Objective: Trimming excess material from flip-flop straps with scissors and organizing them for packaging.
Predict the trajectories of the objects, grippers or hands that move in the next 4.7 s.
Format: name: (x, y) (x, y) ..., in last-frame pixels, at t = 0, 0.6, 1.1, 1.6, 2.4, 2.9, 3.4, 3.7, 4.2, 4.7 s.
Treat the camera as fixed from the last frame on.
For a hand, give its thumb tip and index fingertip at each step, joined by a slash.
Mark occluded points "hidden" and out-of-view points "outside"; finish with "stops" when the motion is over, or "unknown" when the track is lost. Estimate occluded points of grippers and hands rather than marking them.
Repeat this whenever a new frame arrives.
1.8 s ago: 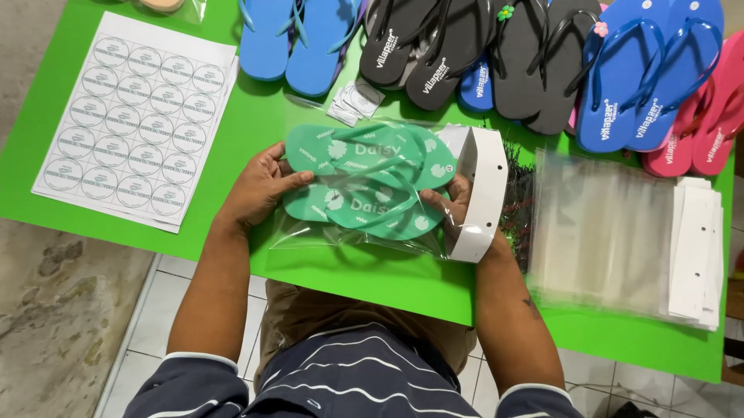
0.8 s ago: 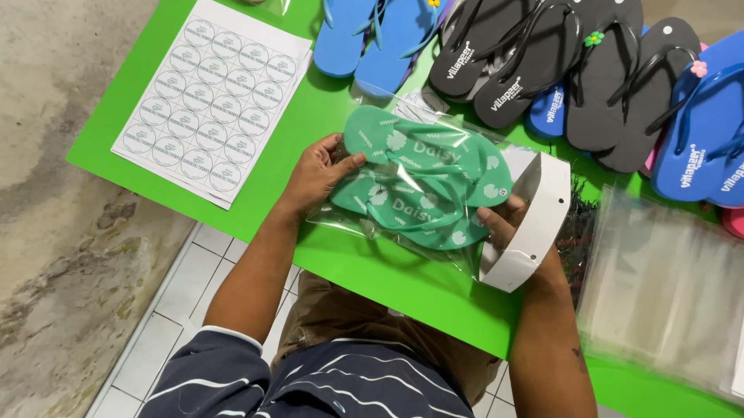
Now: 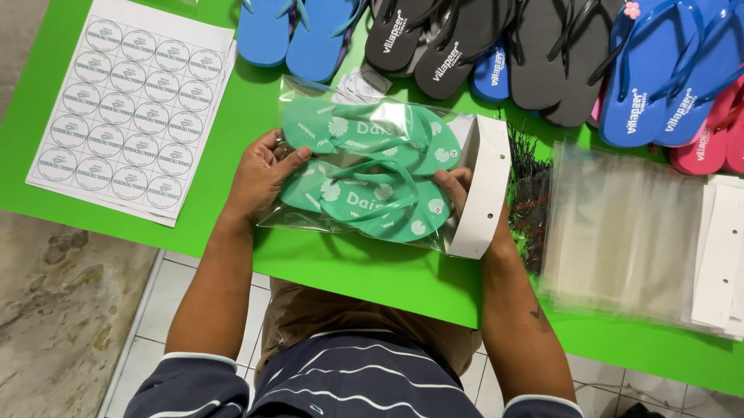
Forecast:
left hand: (313, 149)/(306, 135) (315, 151)/(306, 135) (306, 144)/(303, 134) (282, 137)/(289, 142) (282, 139)/(287, 134) (294, 153)/(288, 138) (296, 156)/(288, 138) (298, 157)/(287, 135) (282, 173)/(258, 145) (274, 214)/(256, 168)
right hand: (439, 172)/(441, 185) (433, 177)/(435, 186) (431, 179)/(436, 186) (423, 201)/(431, 180) (440, 235)/(430, 190) (429, 207)/(428, 190) (432, 199)/(433, 170) (426, 198)/(424, 181) (421, 210)/(423, 184) (418, 239)/(417, 182)

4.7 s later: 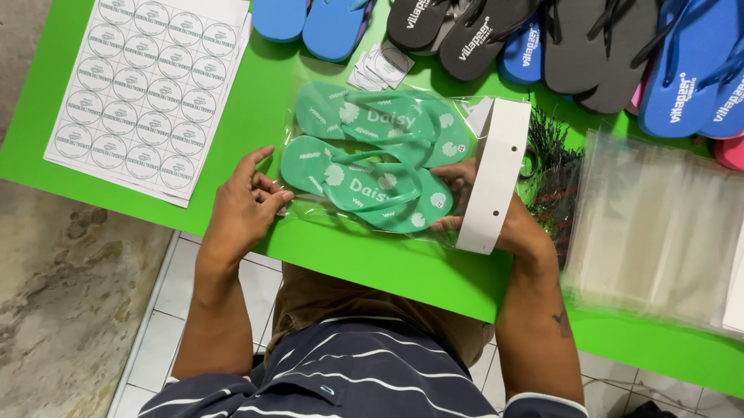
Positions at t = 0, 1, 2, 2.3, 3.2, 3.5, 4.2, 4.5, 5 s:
pair of green Daisy flip-flops: (377, 156) (383, 157) (379, 155) (378, 158) (362, 168) (362, 169) (357, 175) stops
clear plastic bag with white header card: (401, 159) (410, 162) (404, 161) (403, 161) (387, 170) (381, 173) (380, 183) stops
left hand: (286, 196)/(269, 148) (362, 130)/(342, 83) (294, 101)/(288, 91) (308, 95)/(290, 93) (298, 116)/(284, 97) (298, 94)/(290, 94) (296, 93)/(267, 54) (385, 90)/(385, 71) (398, 89)/(394, 70)
right hand: (434, 228)/(436, 168) (427, 191)/(456, 125) (438, 200)/(463, 130) (446, 178)/(473, 126) (512, 152)/(493, 138) (494, 135)/(491, 147) (494, 142)/(488, 185) (536, 135)/(503, 175) (535, 135)/(501, 172)

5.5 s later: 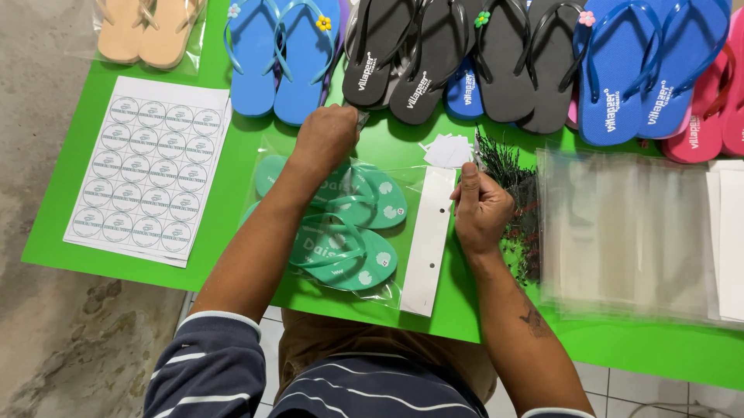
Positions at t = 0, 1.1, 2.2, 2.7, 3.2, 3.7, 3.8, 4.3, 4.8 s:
pair of green Daisy flip-flops: (328, 222) (328, 222) (328, 222) (325, 223) (308, 207) (318, 209) (322, 211) stops
clear plastic bag with white header card: (345, 229) (345, 229) (345, 229) (340, 229) (322, 206) (334, 206) (340, 207) stops
small square paper label with round logo: hidden (421, 200) (423, 190) (490, 152) (445, 179) (397, 202) (393, 199) (382, 206) (378, 208)
left hand: (349, 131)/(344, 132) (417, 196)/(404, 163) (423, 208)/(406, 171) (370, 312)/(362, 229) (362, 274)/(315, 225) (287, 250)/(242, 206) (291, 251)/(247, 206) (291, 249)/(248, 206) (277, 245)/(237, 205)
right hand: (469, 164)/(451, 201) (438, 191)/(434, 187) (437, 196)/(437, 199) (497, 166)/(485, 179) (457, 180)/(454, 195) (417, 208)/(416, 212) (410, 206)/(412, 209) (396, 202)/(411, 228) (390, 208)/(401, 223)

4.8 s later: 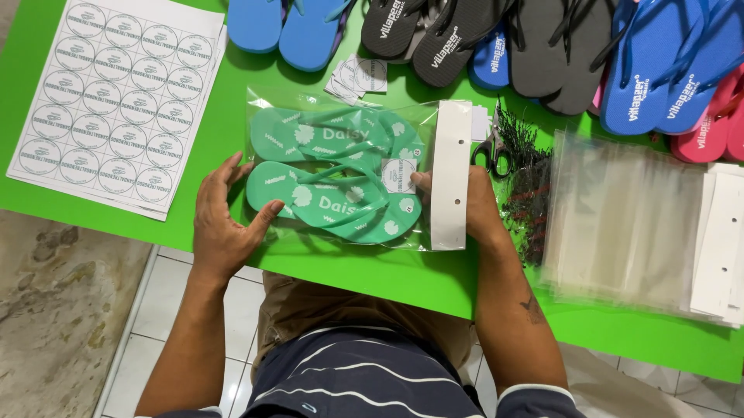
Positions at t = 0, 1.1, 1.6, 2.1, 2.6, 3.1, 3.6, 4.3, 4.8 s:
pair of green Daisy flip-flops: (336, 173) (336, 179) (342, 177) (346, 184) (341, 182) (337, 186) (348, 188) (353, 197) (354, 203)
clear plastic bag with white header card: (357, 172) (354, 178) (359, 181) (363, 183) (360, 181) (356, 187) (363, 188) (365, 194) (366, 197)
left hand: (284, 205)/(239, 155) (244, 157)/(218, 123) (321, 118)/(304, 77) (271, 109)/(260, 112) (250, 112)/(249, 121) (263, 87)/(249, 81) (436, 122)/(429, 112) (440, 138)/(435, 130) (426, 140)/(424, 126)
right hand: (413, 177)/(421, 194) (449, 161)/(462, 174) (450, 163)/(476, 135) (464, 157)/(467, 152) (453, 97)/(452, 105) (459, 113)/(451, 123) (456, 146)/(453, 153) (439, 152)/(444, 153) (434, 167)/(442, 157)

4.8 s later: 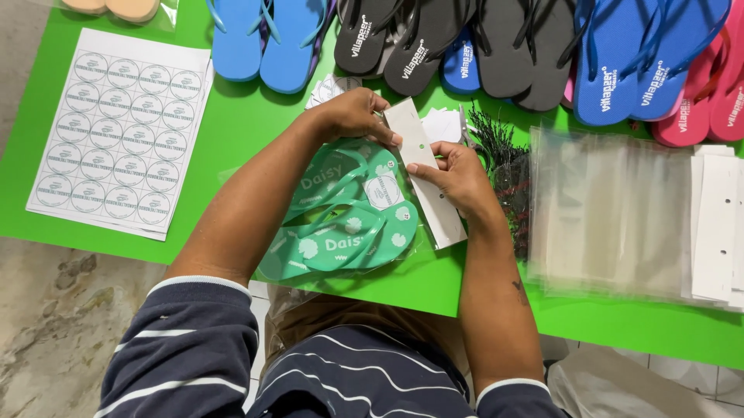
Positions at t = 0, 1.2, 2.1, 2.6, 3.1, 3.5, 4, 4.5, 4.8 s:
pair of green Daisy flip-flops: (337, 210) (368, 226) (363, 219) (362, 227) (369, 231) (369, 232) (372, 221) stops
clear plastic bag with white header card: (349, 203) (372, 210) (367, 203) (365, 210) (366, 215) (366, 217) (367, 206) stops
small square paper label with round logo: (384, 190) (370, 168) (365, 161) (361, 169) (360, 173) (359, 174) (361, 165) stops
left hand: (400, 145)/(398, 132) (337, 132)/(322, 129) (311, 117)/(311, 111) (375, 104)/(365, 81) (414, 115)/(406, 109) (406, 127)/(398, 119) (404, 115)/(391, 114) stops
right hand: (408, 169)/(416, 160) (426, 132)/(427, 136) (427, 128)/(431, 137) (423, 131)/(422, 139) (419, 137)/(416, 143) (421, 144)/(421, 151) (434, 193)/(435, 203) (450, 211)/(437, 225) (445, 279)/(441, 292)

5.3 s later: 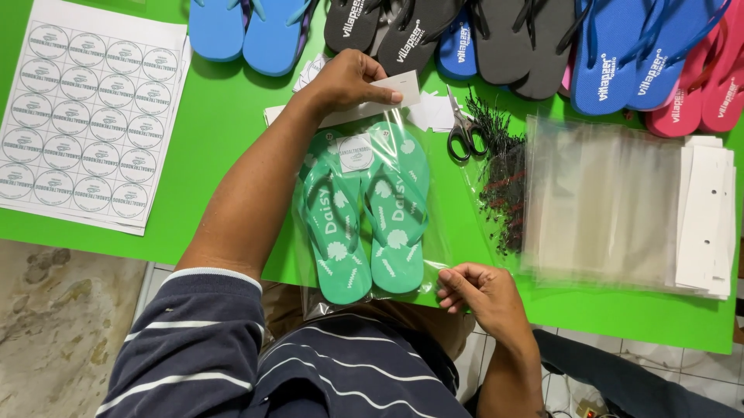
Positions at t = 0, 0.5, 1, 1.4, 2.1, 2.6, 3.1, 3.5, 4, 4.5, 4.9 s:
pair of green Daisy flip-flops: (364, 211) (364, 216) (372, 214) (372, 215) (374, 212) (383, 212) (383, 208) (379, 205) stops
clear plastic bag with white header card: (362, 195) (362, 201) (368, 198) (368, 199) (372, 195) (385, 196) (385, 193) (382, 189) (376, 189) (379, 189) (377, 197)
small square paper label with round logo: (356, 152) (358, 156) (360, 156) (359, 155) (366, 153) (384, 150) (384, 150) (385, 148) (378, 146) stops
left hand: (403, 102)/(389, 99) (279, 98)/(270, 119) (282, 147)/(285, 164) (287, 144)/(289, 156) (294, 120)/(282, 124) (349, 96)/(331, 91) (358, 105)/(343, 90) (358, 103)/(343, 89) (351, 100)/(341, 95) (346, 103)/(338, 93) (343, 116)/(338, 107)
right hand: (443, 275)/(435, 285) (447, 283)/(440, 285) (402, 336)/(396, 350) (323, 314)/(310, 325) (339, 399)/(330, 389) (453, 120)/(478, 108) (455, 115)/(463, 112) (430, 112)/(437, 114) (441, 112)/(444, 120) (446, 111)/(448, 108) (448, 130)/(444, 117)

